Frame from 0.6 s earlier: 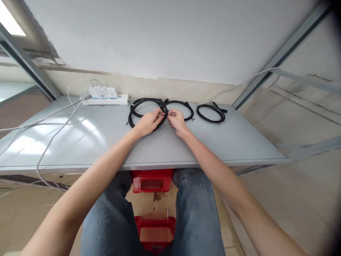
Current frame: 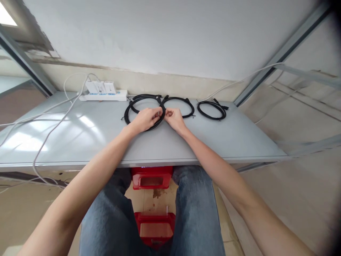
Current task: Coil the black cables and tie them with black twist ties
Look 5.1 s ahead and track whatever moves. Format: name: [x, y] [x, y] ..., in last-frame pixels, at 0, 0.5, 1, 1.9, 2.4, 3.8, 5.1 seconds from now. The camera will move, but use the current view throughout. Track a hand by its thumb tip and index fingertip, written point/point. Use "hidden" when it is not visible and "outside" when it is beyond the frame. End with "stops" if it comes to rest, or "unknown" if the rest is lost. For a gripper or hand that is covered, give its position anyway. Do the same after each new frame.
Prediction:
black twist tie: [165, 113] [165, 112] [167, 111] [169, 110] [165, 109] [163, 108] [161, 106]
left hand: [158, 118]/[162, 118] [161, 113]/[160, 114] [161, 110]/[160, 111] [162, 112]/[162, 113] [160, 109]/[161, 110] [163, 109]/[162, 110] [163, 104]/[158, 104]
right hand: [160, 115]/[166, 118] [155, 111]/[163, 119] [158, 103]/[161, 113] [164, 107]/[169, 108] [161, 106]/[167, 110] [158, 107]/[166, 110] [161, 106]/[162, 109]

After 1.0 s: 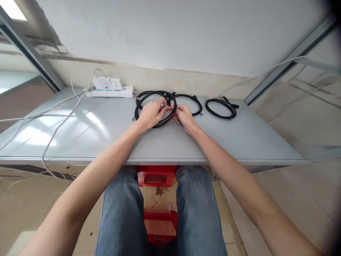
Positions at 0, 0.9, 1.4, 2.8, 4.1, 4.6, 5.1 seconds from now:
coiled black cable: [156, 109] [157, 110] [151, 111] [149, 112] [148, 114] [146, 114] [144, 115]
black twist tie: [174, 108] [175, 108] [172, 106] [170, 106] [168, 103] [166, 105] [164, 108]
left hand: [167, 107]/[166, 109] [169, 109]/[169, 110] [167, 106]/[168, 107] [170, 106]/[169, 107] [170, 101]/[165, 101] [167, 104]/[163, 104] [167, 107]/[161, 107]
right hand: [165, 100]/[167, 110] [171, 104]/[176, 106] [168, 103]/[174, 107] [165, 104]/[172, 107] [169, 103]/[169, 107] [166, 104]/[168, 110] [163, 108]/[167, 113]

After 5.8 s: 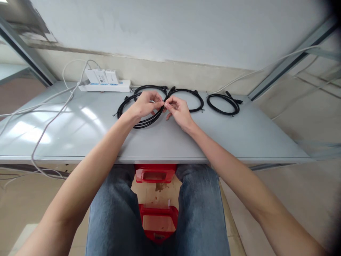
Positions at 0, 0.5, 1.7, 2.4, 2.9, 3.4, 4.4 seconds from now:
coiled black cable: [140, 111] [140, 112] [142, 109] [140, 111] [145, 105] stops
left hand: [166, 105]/[161, 104] [165, 107]/[161, 106] [167, 102]/[164, 100] [165, 109]/[162, 107] [164, 116]/[168, 96] [164, 115]/[164, 100] [164, 112]/[162, 111]
right hand: [161, 102]/[166, 106] [159, 101]/[166, 106] [161, 100]/[166, 105] [155, 109]/[165, 110] [163, 104]/[169, 106] stops

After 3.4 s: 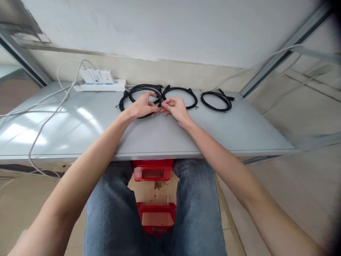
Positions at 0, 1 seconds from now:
left hand: [159, 113]/[159, 98] [159, 109]/[157, 108]

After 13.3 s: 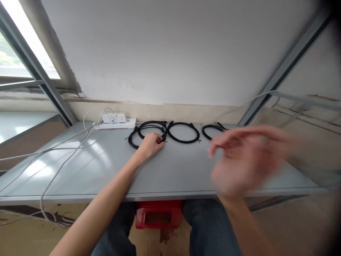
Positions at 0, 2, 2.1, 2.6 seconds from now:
left hand: [162, 143]/[162, 145] [161, 138]/[162, 144] [160, 137]/[161, 143] [162, 140]/[165, 138]

